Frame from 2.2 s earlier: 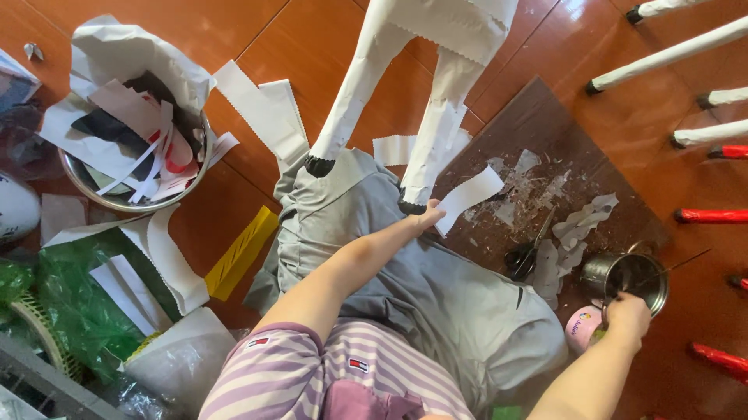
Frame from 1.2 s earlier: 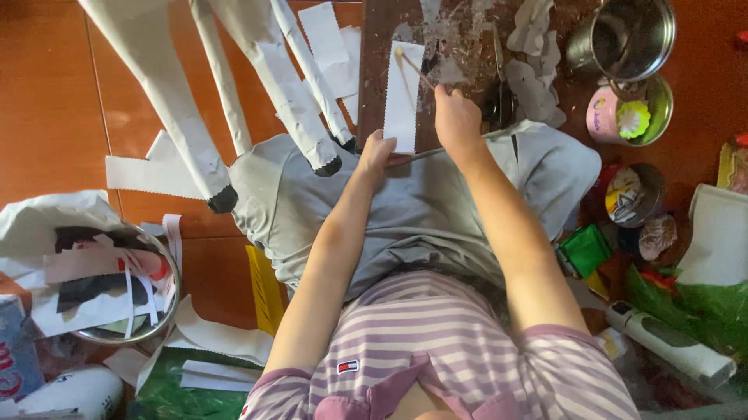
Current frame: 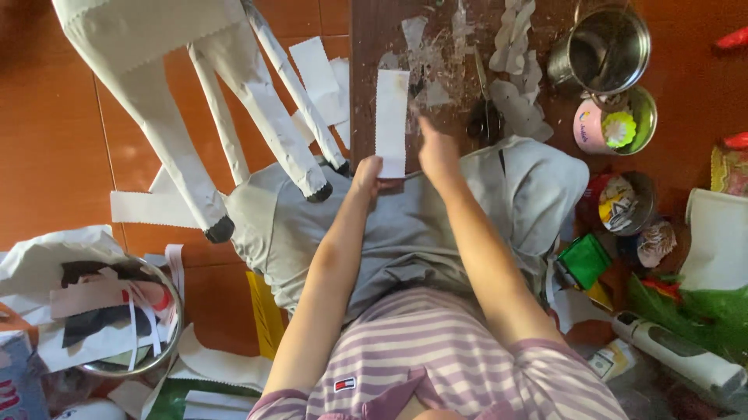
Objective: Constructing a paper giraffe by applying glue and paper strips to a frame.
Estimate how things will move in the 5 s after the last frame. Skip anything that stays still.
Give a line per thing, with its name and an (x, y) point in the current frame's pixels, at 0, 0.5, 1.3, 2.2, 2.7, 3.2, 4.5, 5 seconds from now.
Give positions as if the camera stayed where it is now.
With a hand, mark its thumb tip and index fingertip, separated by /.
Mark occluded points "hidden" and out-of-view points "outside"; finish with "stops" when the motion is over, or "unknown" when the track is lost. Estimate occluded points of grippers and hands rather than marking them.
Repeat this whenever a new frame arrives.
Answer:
white paper giraffe figure: (175, 52) (175, 52) (175, 52) (175, 52) (175, 52) (175, 52) outside outside
white zigzag-edged paper strip: (392, 123) (383, 123) (385, 116) (374, 159) outside outside outside outside
thin glue stick: (414, 106) (565, 40) (597, 81) stops
left hand: (383, 159)/(394, 158) (380, 157)/(358, 141) (382, 146)/(379, 145) (312, 250)/(302, 240) outside outside outside (214, 161)/(179, 107)
right hand: (427, 142)/(419, 116) (542, 75)/(543, 60) (414, 98)/(405, 71) (426, 94)/(421, 88) outside outside outside (290, 152)/(274, 99)

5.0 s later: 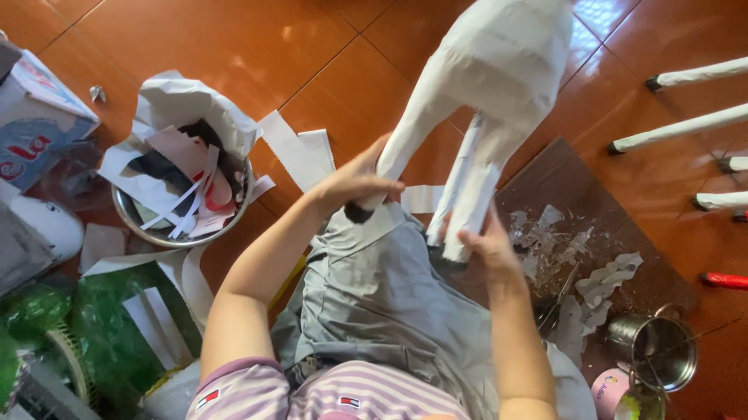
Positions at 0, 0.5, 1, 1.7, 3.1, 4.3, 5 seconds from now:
white paper giraffe figure: (491, 82) (522, 122) (483, 113) (451, 111) stops
long folded white paper strip: (283, 142) (283, 142) (283, 142) (283, 142) (244, 99) (438, 266) (433, 259)
black-handled pinking shears: (557, 303) (557, 303) (557, 303) (557, 303) (557, 303) (557, 303) (575, 270)
left hand: (401, 189)/(405, 135) (406, 164)/(410, 144) (394, 153)/(397, 137) (296, 159)/(290, 150) (224, 82)/(223, 70) (458, 232)/(480, 222) (449, 224)/(455, 215)
right hand: (459, 234)/(463, 186) (445, 196)/(440, 187) (431, 188)/(429, 185) (480, 248)/(481, 242) (481, 254)/(485, 246) (434, 275)/(433, 259) (568, 289)/(577, 282)

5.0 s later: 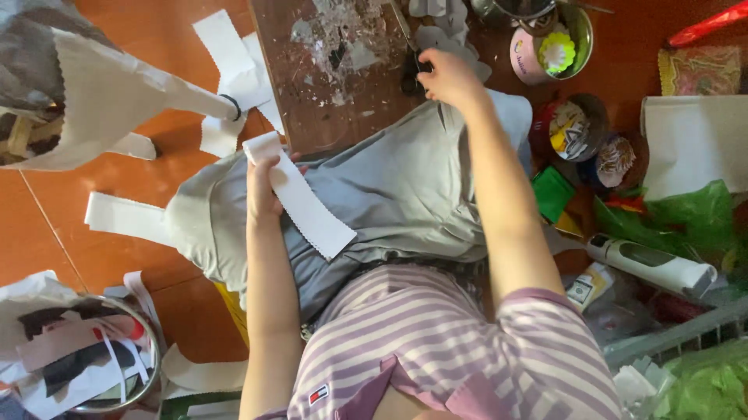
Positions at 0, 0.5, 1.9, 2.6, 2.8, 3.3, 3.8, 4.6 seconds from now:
long folded white paper strip: (299, 198) (283, 215) (168, 264) (221, 244) (257, 242) (283, 206) (276, 203) (199, 262)
black-handled pinking shears: (410, 52) (370, 57) (303, 235) (308, 236) (298, 250) (311, 159) (335, 245) (305, 231)
left hand: (277, 157)/(276, 141) (271, 166)/(273, 147) (191, 224)/(156, 180) (234, 217)/(226, 175) (265, 212)/(258, 177) (288, 201)/(273, 168) (255, 179)/(301, 166) (198, 203)/(224, 196)
right hand: (419, 78)/(421, 61) (387, 83)/(385, 44) (337, 273)/(294, 225) (341, 256)/(298, 228) (333, 274)/(288, 237) (317, 219)/(307, 141) (335, 232)/(316, 227) (329, 276)/(294, 224)

